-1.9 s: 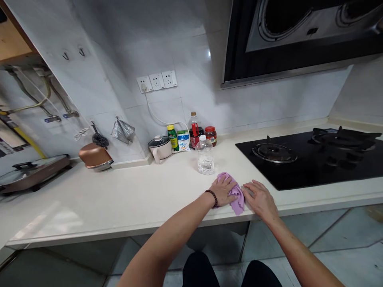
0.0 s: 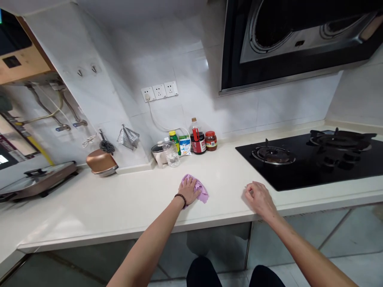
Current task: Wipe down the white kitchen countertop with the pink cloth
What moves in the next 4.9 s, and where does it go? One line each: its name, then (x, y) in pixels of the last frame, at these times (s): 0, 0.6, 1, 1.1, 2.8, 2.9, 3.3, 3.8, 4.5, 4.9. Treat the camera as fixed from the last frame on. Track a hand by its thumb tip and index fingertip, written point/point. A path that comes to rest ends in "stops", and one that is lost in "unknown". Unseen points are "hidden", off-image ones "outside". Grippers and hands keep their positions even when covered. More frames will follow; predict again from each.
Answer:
pink cloth: (196, 188) (197, 172) (205, 163) (208, 162) hidden (159, 190) (252, 201) (240, 163) (254, 177) (253, 198)
left hand: (200, 191)/(196, 181) (203, 174)/(198, 167) (211, 163)/(206, 158) (214, 162)/(209, 157) unknown
right hand: (248, 191)/(248, 193) (258, 186)/(257, 185) (259, 188)/(258, 187) (258, 188)/(258, 187) (259, 184)/(259, 185) (259, 184)/(259, 185) (266, 182)/(261, 183) (268, 182)/(261, 183) (273, 181)/(269, 174) (275, 181)/(273, 172)

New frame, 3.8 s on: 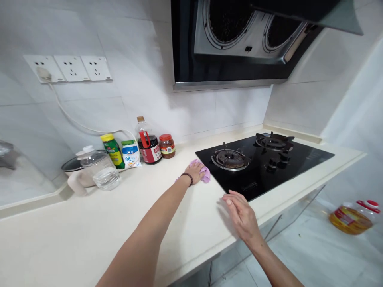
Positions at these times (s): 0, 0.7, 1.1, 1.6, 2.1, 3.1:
pink cloth: (199, 171) (214, 189) (213, 224) (94, 250) (136, 272) (170, 252)
left hand: (205, 173)/(204, 166) (221, 194)/(216, 180) (218, 234)/(220, 212) (94, 256)/(105, 232) (135, 285)/(150, 249) (173, 271)/(183, 238)
right hand: (228, 201)/(222, 201) (234, 200)/(229, 190) (235, 199)/(233, 186) (233, 199)/(230, 187) stops

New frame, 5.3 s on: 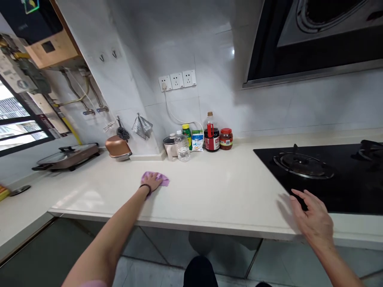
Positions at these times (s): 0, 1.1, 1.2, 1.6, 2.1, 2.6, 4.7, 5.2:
pink cloth: (156, 179) (219, 179) (220, 182) (230, 200) (229, 201) (233, 185) outside (362, 282)
left hand: (167, 179)/(166, 176) (220, 175)/(221, 170) unknown
right hand: (292, 199)/(291, 192) (291, 198)/(289, 193) (292, 198)/(289, 193) (293, 198)/(289, 193) (262, 191)/(270, 182) (225, 188)/(226, 180) outside unknown

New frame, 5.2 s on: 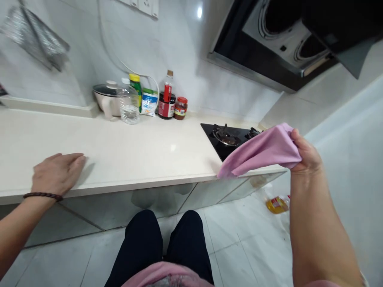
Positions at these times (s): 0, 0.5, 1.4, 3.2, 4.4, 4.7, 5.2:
pink cloth: (236, 191) (214, 156) (197, 163) (164, 125) (189, 123) (192, 130) (176, 137)
left hand: (83, 158)/(80, 158) (83, 158)/(84, 158) (83, 158)/(84, 159) (84, 164)/(88, 161) (83, 165)/(84, 159) (83, 164)/(83, 161) (87, 163)/(89, 159)

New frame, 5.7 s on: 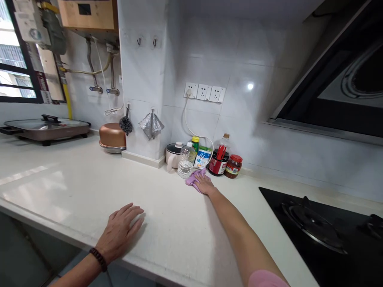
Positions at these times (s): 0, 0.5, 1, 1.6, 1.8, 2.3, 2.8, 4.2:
pink cloth: (197, 179) (237, 197) (258, 235) (335, 268) (295, 247) (272, 208) (215, 193) (161, 208)
right hand: (193, 182)/(195, 176) (235, 198)/(235, 192) (264, 245)/(254, 228) (326, 270)/(327, 257) (292, 251)/(294, 237) (266, 211)/(269, 204) (209, 195)/(212, 187) (151, 220)/(158, 201)

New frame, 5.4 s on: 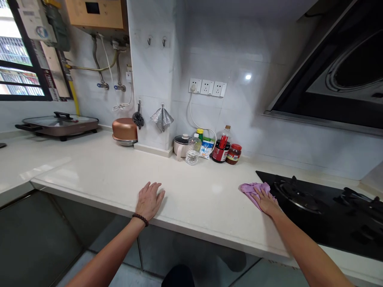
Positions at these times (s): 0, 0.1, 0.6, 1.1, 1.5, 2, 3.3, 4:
pink cloth: (251, 192) (256, 193) (252, 195) (247, 214) (231, 194) (215, 172) (205, 194) (193, 175)

